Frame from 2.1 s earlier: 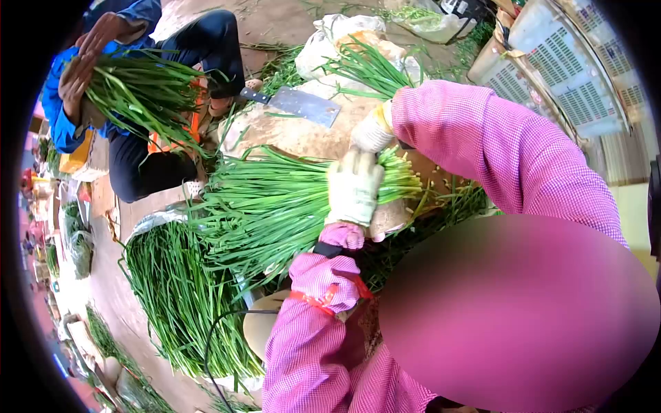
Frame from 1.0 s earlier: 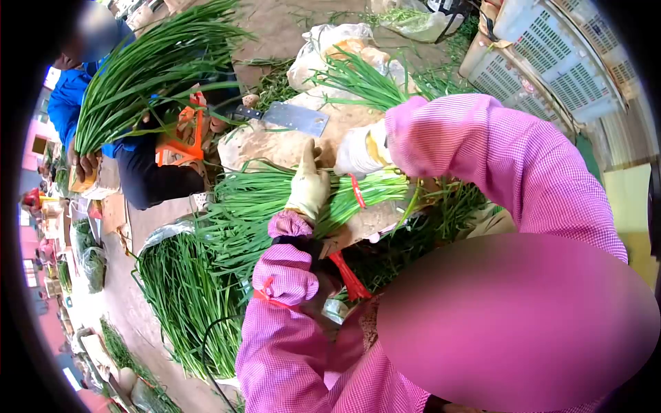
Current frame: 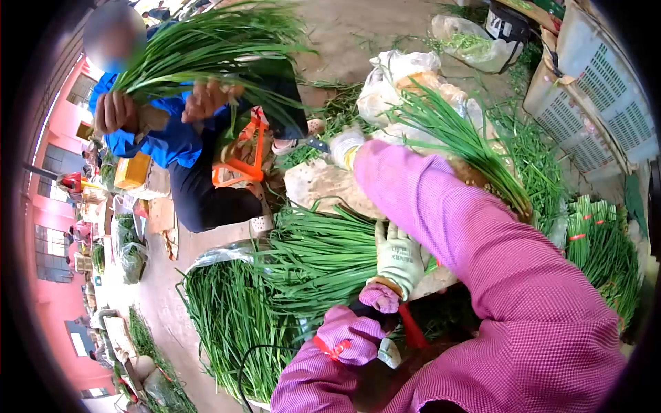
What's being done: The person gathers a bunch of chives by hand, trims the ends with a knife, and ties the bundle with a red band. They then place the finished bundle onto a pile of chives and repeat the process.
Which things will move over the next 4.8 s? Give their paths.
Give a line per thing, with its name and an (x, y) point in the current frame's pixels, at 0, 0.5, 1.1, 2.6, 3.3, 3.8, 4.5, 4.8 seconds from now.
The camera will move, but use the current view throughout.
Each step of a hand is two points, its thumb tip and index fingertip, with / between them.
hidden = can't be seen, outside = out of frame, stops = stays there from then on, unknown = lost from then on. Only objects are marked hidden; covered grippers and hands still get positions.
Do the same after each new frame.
large chive bundle with red band: (346, 253) (345, 239) (345, 239) (374, 239) (387, 247) (400, 273) (392, 325) (397, 381)
cleaver with black handle: (322, 147) (404, 228) (517, 259) (478, 227) (494, 228) (493, 203) (500, 220) (500, 220)
left hand: (426, 246)/(414, 218) (396, 237)/(421, 239) (517, 336)/(516, 317) (462, 247)/(450, 205) (465, 251)/(454, 203) (480, 288)/(473, 271) (394, 326)/(419, 307) (376, 391)/(414, 362)
right hand: (329, 154)/(337, 144) (416, 213)/(410, 205) (515, 310)/(496, 309) (490, 276)/(497, 260) (507, 268)/(510, 266) (494, 250)/(504, 220) (438, 332)/(445, 314) (472, 408)/(444, 394)

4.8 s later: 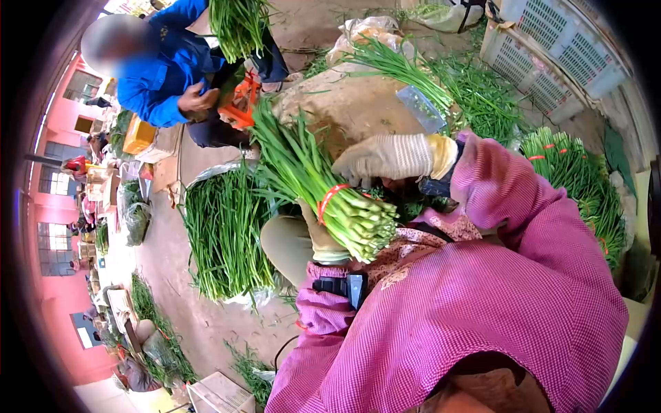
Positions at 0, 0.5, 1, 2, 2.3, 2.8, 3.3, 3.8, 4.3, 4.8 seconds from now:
large chive bundle with red band: (315, 186) (304, 189) (287, 191) (350, 146) (392, 163) (382, 162) (397, 174) (404, 175) (391, 170) (396, 173)
left hand: (300, 197)/(332, 178) (281, 206)/(311, 171) (272, 208)/(300, 176) (346, 194)/(345, 180) (352, 204)/(309, 162) (370, 143)/(360, 103) (384, 145)/(392, 134) (396, 146)/(388, 124) (392, 144)/(373, 127) (383, 158)/(381, 136)
right hand: (351, 165)/(338, 173) (393, 267)/(402, 223) (419, 234)/(431, 215) (370, 204)/(360, 184) (416, 158)/(393, 161) (434, 98)/(427, 153) (355, 74)/(355, 43) (342, 71)/(355, 44) outside (438, 6)/outside

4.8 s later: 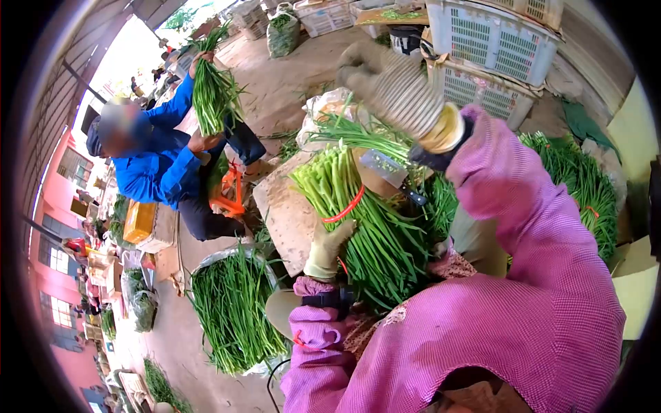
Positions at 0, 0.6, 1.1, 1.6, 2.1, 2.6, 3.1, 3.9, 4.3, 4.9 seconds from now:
large chive bundle with red band: (362, 227) (354, 234) (363, 239) (317, 220) (272, 225) (291, 226) (296, 207) (292, 211) (294, 217) (378, 237)
left hand: (349, 218)/(345, 201) (329, 242)/(341, 213) (348, 250)/(344, 213) (278, 223)/(287, 199) (205, 245)/(208, 221) (236, 233)/(241, 210) (223, 232)/(229, 210) (233, 233)/(217, 226) (282, 232)/(252, 216) (392, 257)/(396, 218)
right hand: (345, 92)/(348, 83) (326, 151)/(323, 144) (349, 140)/(348, 137) (374, 252)/(359, 211) (414, 177)/(411, 170) (328, 190)/(330, 187) (370, 234)/(390, 233) (405, 185)/(403, 187) (416, 182)/(413, 179) (441, 213)/(414, 230)

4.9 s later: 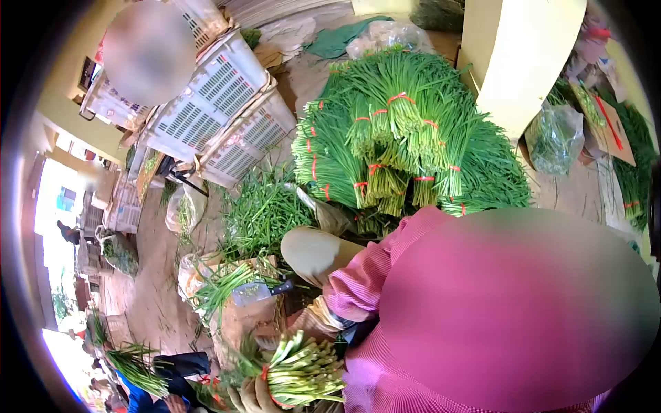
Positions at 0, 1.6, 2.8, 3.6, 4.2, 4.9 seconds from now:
large chive bundle with red band: (279, 374) (324, 111) (315, 136) stops
red tie strip: hidden hidden hidden hidden (332, 322) (280, 351)
left hand: (289, 388)/(257, 375) (270, 326)/(253, 308) (275, 395)/(273, 392) (315, 364)/(317, 363) (303, 369)/(295, 380) (270, 403)/(265, 395)
right hand: (268, 342)/(274, 366) (334, 139)/(338, 129) (247, 211)/(244, 209) (336, 314)/(337, 313) (312, 336)/(316, 332) (270, 365)/(300, 377)

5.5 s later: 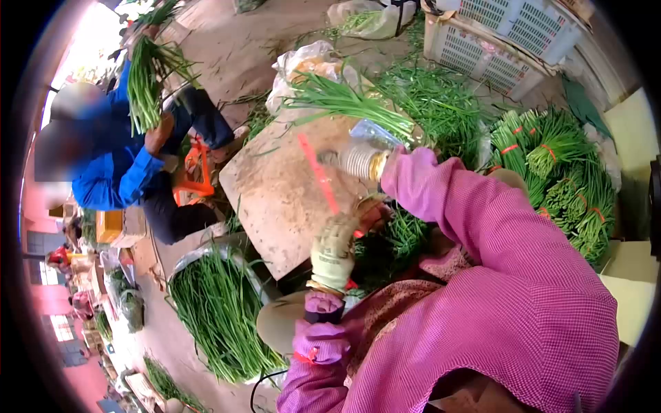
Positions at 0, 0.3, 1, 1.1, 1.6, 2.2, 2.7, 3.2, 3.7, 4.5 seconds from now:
small bunch of loose chives: (353, 104) (350, 102) (370, 59) (361, 47) (356, 102) (345, 222) (362, 286) (373, 276) (378, 281) (225, 172)
red tie strip: (318, 173) (306, 188) (311, 179) (311, 179) (311, 179) (311, 179) (311, 179) (311, 179) (311, 179) (305, 178)
left hand: (348, 237)/(357, 217) (338, 210)/(344, 193) (318, 215)/(291, 187) (319, 211)/(288, 183) (339, 251)/(326, 229) (399, 198)/(355, 131) (339, 271)/(361, 240) (352, 264)/(388, 231) (346, 262)/(392, 241) (246, 162)/(238, 146)
right hand: (332, 168)/(332, 155) (395, 123)/(399, 114) (405, 73)/(410, 76) (405, 72)/(409, 72) (400, 116)/(406, 114) (386, 145)/(371, 70) (358, 138)/(339, 136) (312, 167)/(299, 153) (346, 224)/(351, 218) (343, 195)/(343, 188)

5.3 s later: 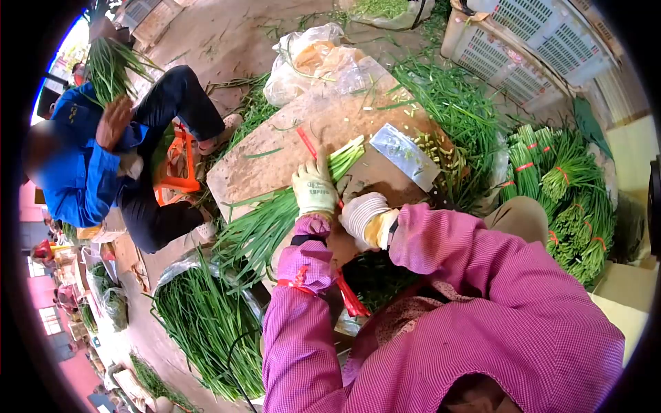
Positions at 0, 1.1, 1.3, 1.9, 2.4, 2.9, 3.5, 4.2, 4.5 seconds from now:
small bunch of loose chives: (294, 198) (287, 201) (279, 210) (280, 207) (270, 226) (265, 243) stops
left hand: (341, 173)/(319, 143) (343, 182)/(314, 150) (338, 179)/(319, 156) (330, 171)/(318, 161) (311, 204)/(289, 190) (224, 392)/(210, 397) (247, 381)/(239, 385) (259, 365)/(248, 362) (251, 376)/(245, 367)
right hand: (355, 226)/(358, 218) (335, 131)/(341, 117) (330, 154)/(326, 127) (343, 198)/(358, 201) (371, 193)/(369, 188) (226, 361)/(239, 358) (266, 376)/(275, 356) (260, 362)/(278, 349) (245, 372)/(266, 361)

